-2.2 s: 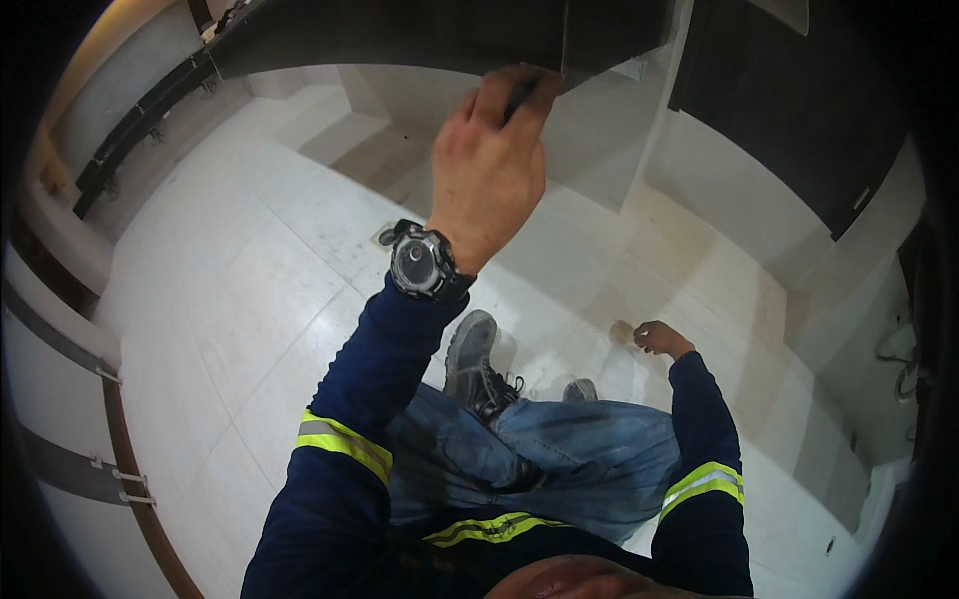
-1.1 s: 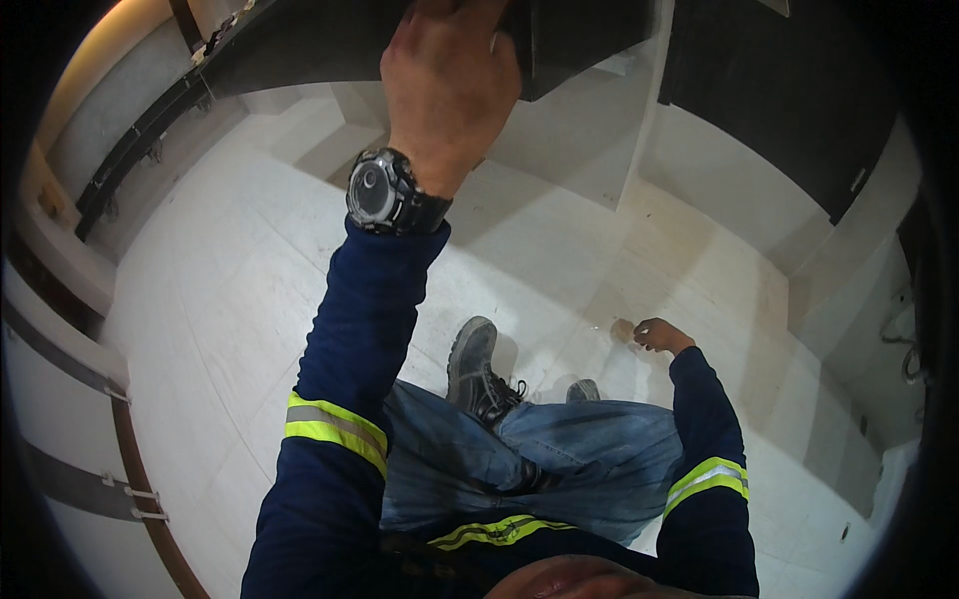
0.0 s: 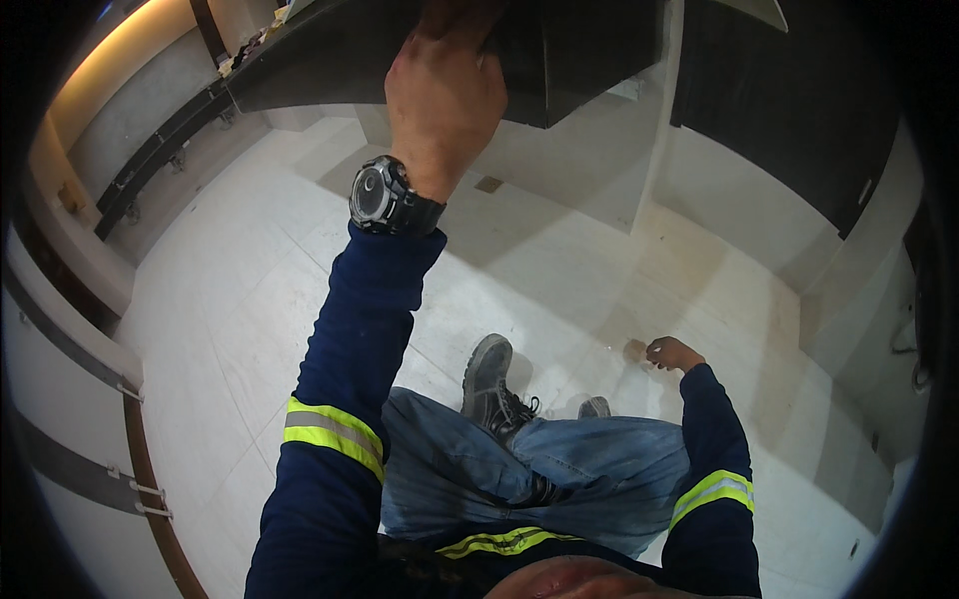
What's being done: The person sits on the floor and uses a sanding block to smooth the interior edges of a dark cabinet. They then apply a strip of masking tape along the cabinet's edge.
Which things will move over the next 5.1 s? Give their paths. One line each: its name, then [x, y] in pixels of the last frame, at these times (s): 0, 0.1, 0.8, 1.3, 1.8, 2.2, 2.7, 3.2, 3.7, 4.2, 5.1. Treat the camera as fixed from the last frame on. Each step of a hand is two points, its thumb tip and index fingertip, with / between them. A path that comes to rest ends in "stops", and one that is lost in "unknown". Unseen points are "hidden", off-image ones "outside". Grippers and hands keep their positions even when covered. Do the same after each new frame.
metal scraper with dark handle: [655, 356] [654, 356] [628, 274] [616, 125] [589, 94] [590, 90] [589, 82] [584, 75] [597, 59] [630, 69] [608, 51]
left hand: [476, 32]/outside [473, 24]/outside [530, 129]/[566, 77] [599, 220]/[592, 125] [555, 129]/[488, 39] [560, 130]/[490, 38] [558, 131]/[492, 38] [553, 141]/[492, 40] [552, 137]/[489, 38] [544, 32]/outside [517, 133]/[469, 56]
right hand: [647, 358]/[647, 355] [646, 358]/[647, 356] [634, 272]/[630, 279] [599, 158]/[603, 132] [581, 111]/[577, 76] [582, 97]/[573, 67] [580, 96]/[572, 64] [579, 96]/[574, 63] [581, 70]/[573, 40] [611, 66]/[617, 41] [579, 42]/[588, 34]

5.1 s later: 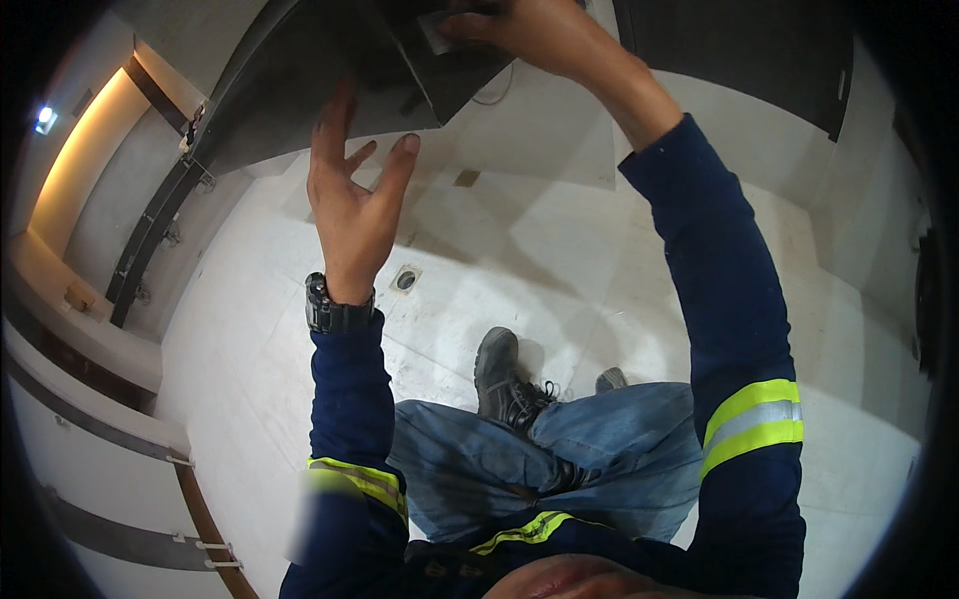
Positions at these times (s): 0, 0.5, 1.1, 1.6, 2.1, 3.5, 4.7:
metal scraper with dark handle: [445, 30] [445, 28] [583, 247] [638, 268] [631, 321] [596, 344] [596, 344]
roll of cream masking tape: hidden hidden hidden hidden [428, 442] [529, 218] [541, 275]
left hand: [415, 142]/[348, 85] [384, 187]/[332, 132] [435, 507]/[428, 490] [441, 476]/[435, 460] [436, 461]/[430, 448] [550, 220]/[532, 209] [553, 266]/[548, 266]
right hand: [444, 26]/[457, 13] [448, 23]/[466, 15] [584, 238]/[590, 231] [637, 264]/[647, 256] [637, 317]/[635, 310] [558, 171]/[550, 179] [568, 257]/[564, 246]

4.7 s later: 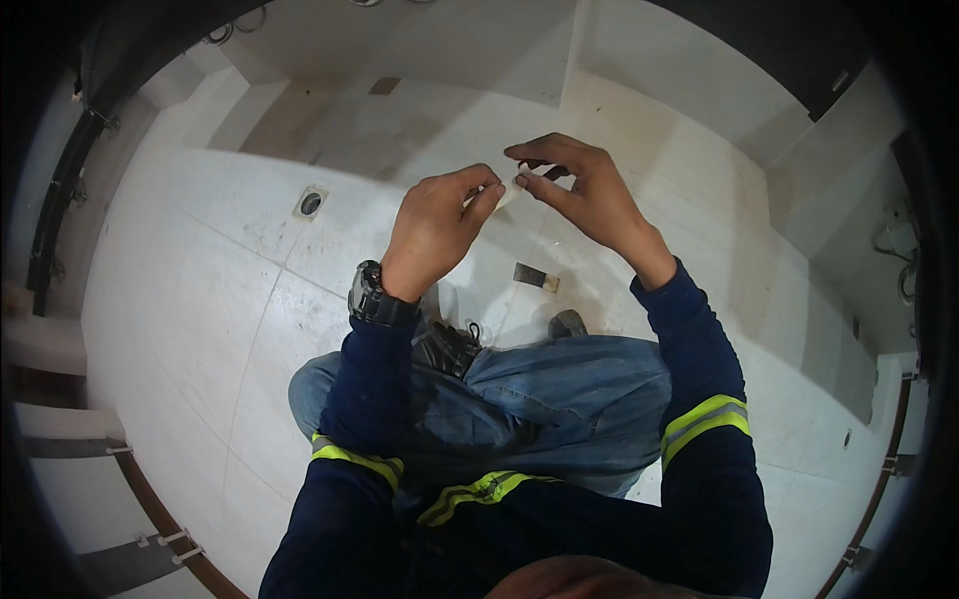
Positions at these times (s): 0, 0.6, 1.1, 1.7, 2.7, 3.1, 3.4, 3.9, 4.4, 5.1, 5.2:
roll of cream masking tape: [482, 199] [462, 193] [475, 192] [477, 195] [490, 185] [512, 102] [480, 138] [473, 113] stops
left hand: [500, 188]/[492, 187] [460, 160]/[469, 164] [480, 167]/[485, 159] [482, 171]/[484, 161] [493, 165]/[495, 144] [544, 176]/[490, 44] [527, 219]/[512, 101] [520, 163]/[494, 69] [514, 164]/[496, 65] [518, 160]/[501, 58] [518, 163]/[504, 61]
right hand: [520, 178]/[515, 163] [590, 126]/[582, 116] [580, 239]/[577, 239] [580, 226]/[587, 222] [522, 155]/[528, 144] [522, 5]/outside unknown

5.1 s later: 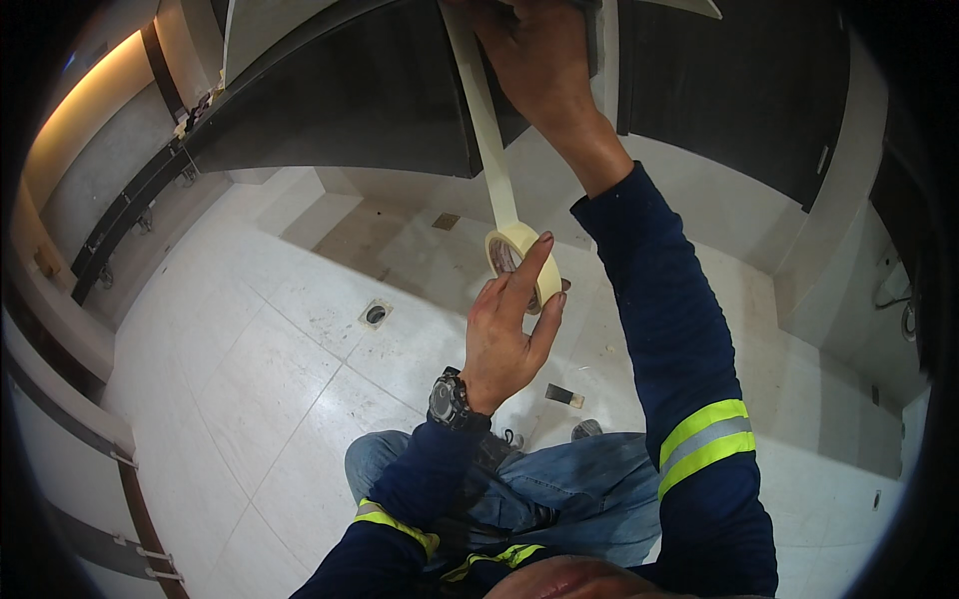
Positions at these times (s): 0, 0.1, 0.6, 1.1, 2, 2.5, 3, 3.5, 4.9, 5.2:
roll of cream masking tape: [523, 267] [523, 267] [522, 267] [523, 265] [508, 249] [513, 241] [504, 248] [503, 248] stops
left hand: [548, 297]/[540, 236] [548, 299]/[542, 237] [558, 299]/[540, 234] [557, 294]/[539, 231] [505, 219]/[465, 182] [506, 211]/[505, 200] [493, 205]/[502, 210] [492, 204]/[501, 211] [484, 205]/[492, 208] [483, 206]/[491, 209]
right hand: [475, 6]/outside [474, 4]/outside outside [476, 3]/outside [484, 23]/outside [483, 23]/outside [477, 25]/outside [473, 32]/outside [470, 36]/outside [480, 49]/[468, 7]

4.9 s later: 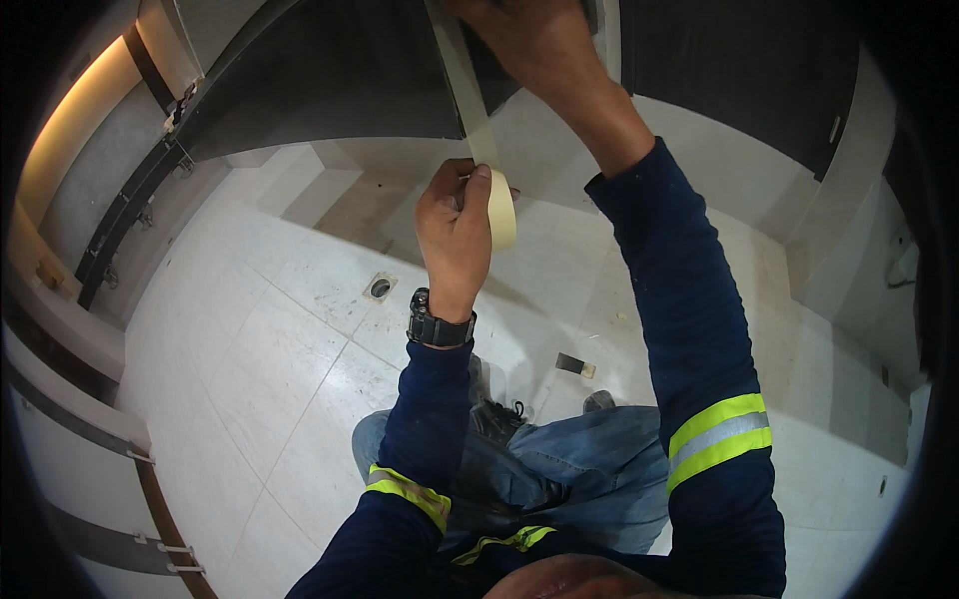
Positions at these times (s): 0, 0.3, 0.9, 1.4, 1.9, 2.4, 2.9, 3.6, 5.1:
metal scraper with dark handle: [574, 365] [574, 365] [574, 365] [574, 365] [574, 365] [574, 365] [574, 365] [574, 365] [526, 144]
roll of cream masking tape: [498, 208] [496, 210] [494, 211] [492, 210] [497, 219] [496, 212] [494, 209] [485, 194] [481, 196]
left hand: [480, 169]/[490, 171] [480, 170]/[489, 173] [477, 170]/[486, 171] [474, 171]/[478, 173] [473, 181]/[477, 175] [478, 176]/[483, 171] [474, 176]/[479, 169] [476, 183]/[460, 150] [473, 167]/[494, 170]
right hand: outside outside [482, 82]/[462, 40] [473, 97]/[466, 48] [445, 117]/[459, 51] [395, 25]/outside [425, 42]/outside [566, 312]/[576, 288] [549, 128]/[528, 108]

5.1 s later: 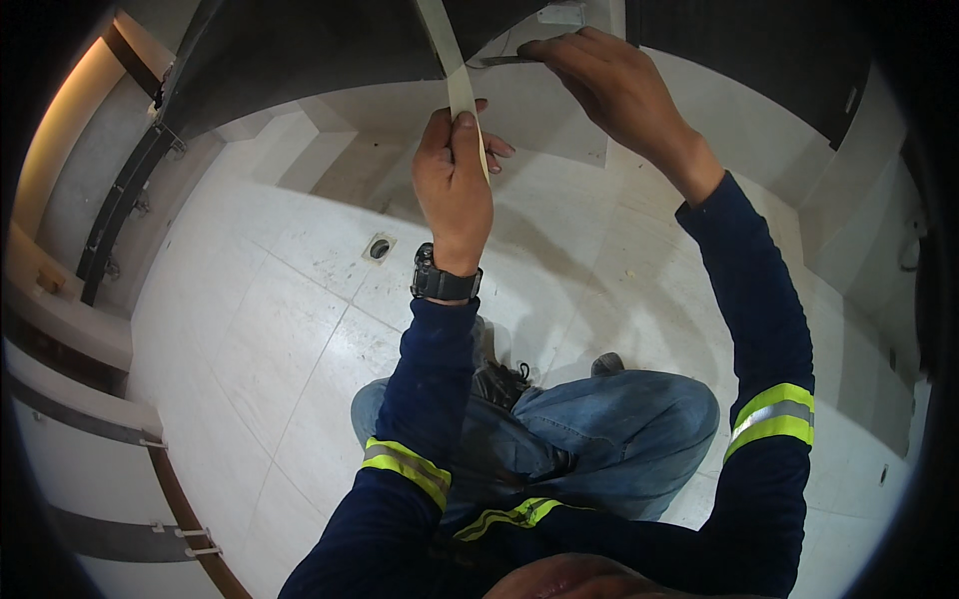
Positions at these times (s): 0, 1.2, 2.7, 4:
roll of cream masking tape: [474, 145] [471, 138] [467, 222] [442, 210]
left hand: [463, 114]/[488, 117] [464, 113]/[484, 110] [445, 194]/[449, 183] outside
right hand: [547, 70]/[522, 48] [544, 77]/[522, 59] [452, 256]/[474, 235] [428, 274]/[432, 209]

